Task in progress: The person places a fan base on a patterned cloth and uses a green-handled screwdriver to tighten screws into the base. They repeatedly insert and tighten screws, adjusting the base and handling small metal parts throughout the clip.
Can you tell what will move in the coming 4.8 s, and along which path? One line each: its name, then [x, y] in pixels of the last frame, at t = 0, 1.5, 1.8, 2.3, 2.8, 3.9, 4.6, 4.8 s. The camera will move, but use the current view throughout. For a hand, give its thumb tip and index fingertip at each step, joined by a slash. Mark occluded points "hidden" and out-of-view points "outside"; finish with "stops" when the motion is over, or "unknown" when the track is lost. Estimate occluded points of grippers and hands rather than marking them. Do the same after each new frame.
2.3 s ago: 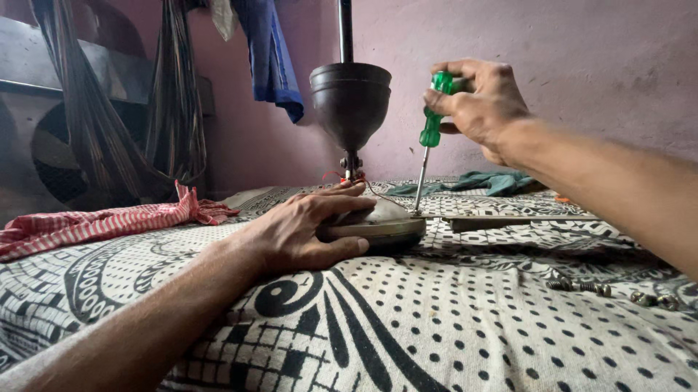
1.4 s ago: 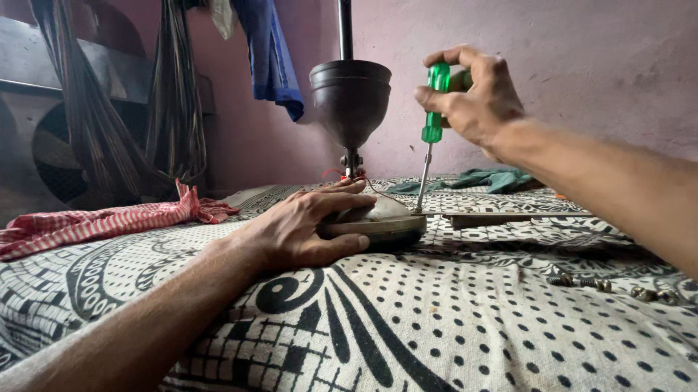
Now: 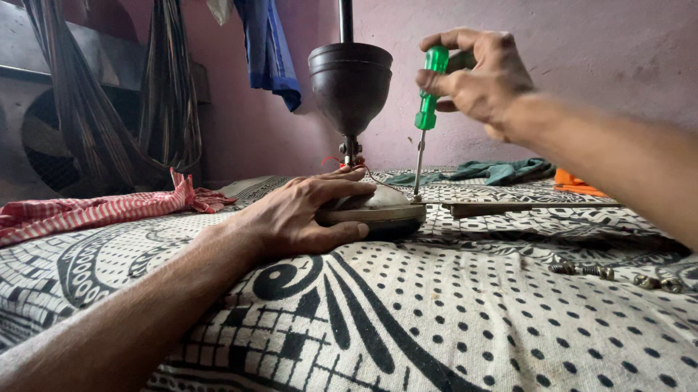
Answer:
right hand: [421, 77]/[422, 47] [424, 76]/[423, 41] [404, 81]/[422, 50] [406, 76]/[422, 50] [424, 81]/[434, 52] [414, 80]/[424, 56] [418, 85]/[408, 42] [407, 83]/[417, 49]

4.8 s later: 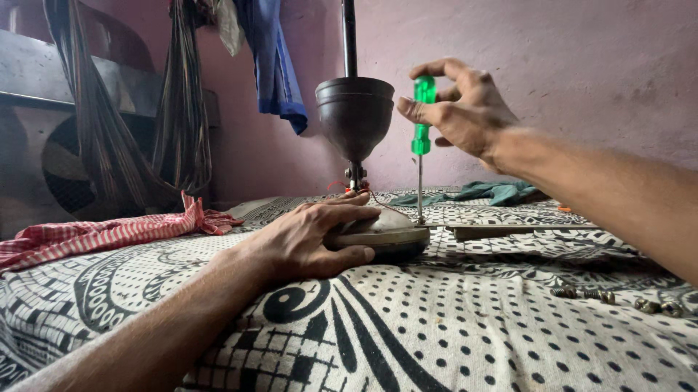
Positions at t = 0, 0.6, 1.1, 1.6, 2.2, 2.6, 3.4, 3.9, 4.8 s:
green-handled screwdriver: [421, 135] [427, 137] [424, 136] [423, 138] [417, 144] [446, 155] [535, 241] stops
left hand: [366, 260]/[370, 215] [366, 260]/[370, 215] [365, 260]/[369, 213] [368, 261]/[371, 212] [363, 259]/[368, 215] [364, 258]/[367, 215] [366, 257]/[368, 213] [368, 256]/[377, 218] [351, 252]/[360, 218]
right hand: [407, 110]/[416, 78] [416, 102]/[428, 79] [413, 108]/[416, 74] [414, 108]/[416, 78] [424, 117]/[422, 90] [454, 140]/[464, 116] [432, 200]/[433, 192] [486, 248]/[456, 208] [445, 241]/[431, 213]

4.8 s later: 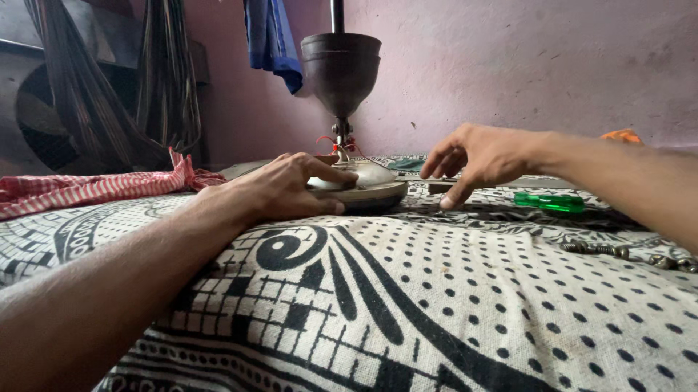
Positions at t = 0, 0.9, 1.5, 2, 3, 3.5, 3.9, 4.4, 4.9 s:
small metal screw: hidden hidden [384, 173] [360, 172] hidden hidden hidden hidden hidden
left hand: [345, 215]/[354, 182] [341, 208]/[343, 189] [352, 191]/[371, 167] [357, 181]/[367, 171] [349, 191]/[348, 186] [326, 189]/[328, 187] stops
right hand: [441, 206]/[428, 179] [447, 223]/[443, 216] [396, 181]/[399, 176] [372, 175]/[375, 176] [387, 215]/[377, 217] [386, 210]/[374, 204] [395, 215]/[375, 209] [393, 217]/[370, 223] [390, 208]/[372, 218]

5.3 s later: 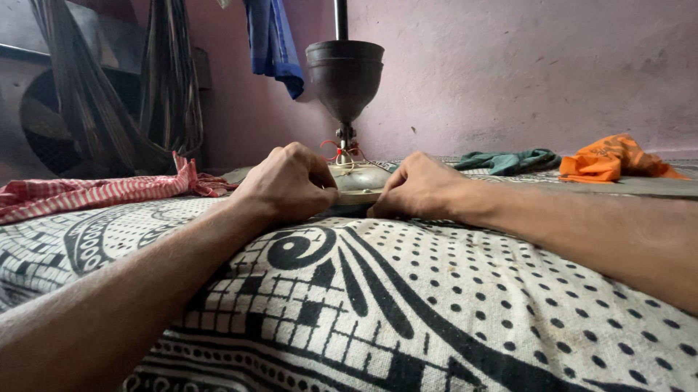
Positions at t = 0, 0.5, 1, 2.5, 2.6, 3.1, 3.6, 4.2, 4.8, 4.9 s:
left hand: [330, 195]/[330, 191] [324, 204]/[307, 187] [323, 205]/[306, 188] [344, 166]/[342, 159] [344, 167]/[343, 160] [343, 174]/[340, 167] [344, 176]/[341, 170] [347, 175]/[348, 166] [348, 179]/[347, 175] [348, 179]/[347, 175]
right hand: [372, 214]/[384, 218] [369, 221]/[386, 221] [372, 218]/[383, 223] [405, 144]/[413, 148] [419, 150]/[423, 150] [432, 183]/[430, 179] [449, 214]/[420, 211] [424, 197]/[420, 196] [410, 161]/[410, 156] [410, 161]/[405, 143]

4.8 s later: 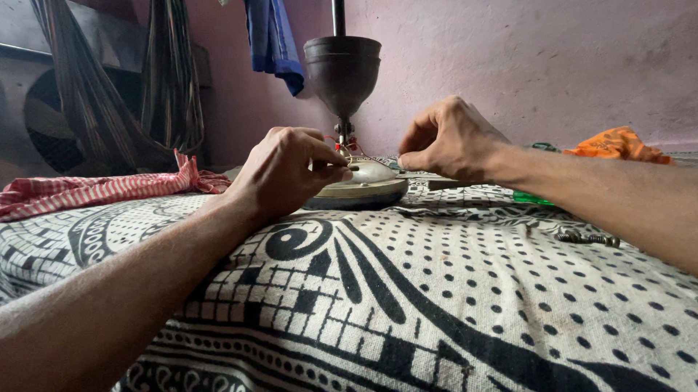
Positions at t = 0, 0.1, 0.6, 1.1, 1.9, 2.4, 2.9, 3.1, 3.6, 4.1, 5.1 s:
small metal screw: [351, 168] [351, 168] [352, 166] [350, 168] [353, 159] [356, 159] [358, 160] [358, 160] [358, 160] [358, 161] [367, 158]
small metal washer: [399, 159] [398, 158] [386, 151] [370, 151] [378, 161] [372, 160] [366, 160] stops
left hand: [347, 174]/[345, 170] [347, 174]/[345, 170] [347, 172]/[346, 167] [347, 173]/[347, 164] [348, 167]/[348, 156] [352, 169]/[350, 158] [352, 169]/[352, 159] [353, 171]/[352, 161] [352, 169]/[355, 156] [355, 169]/[356, 159] [352, 183]/[364, 157]
right hand: [408, 155]/[408, 151] [408, 155]/[403, 138] [398, 157]/[387, 114] [384, 157]/[375, 147] [386, 167]/[377, 117] [377, 165]/[374, 113] [369, 166]/[370, 115] [367, 170]/[369, 117] [360, 170]/[366, 119] [357, 170]/[367, 118] [364, 168]/[364, 117]

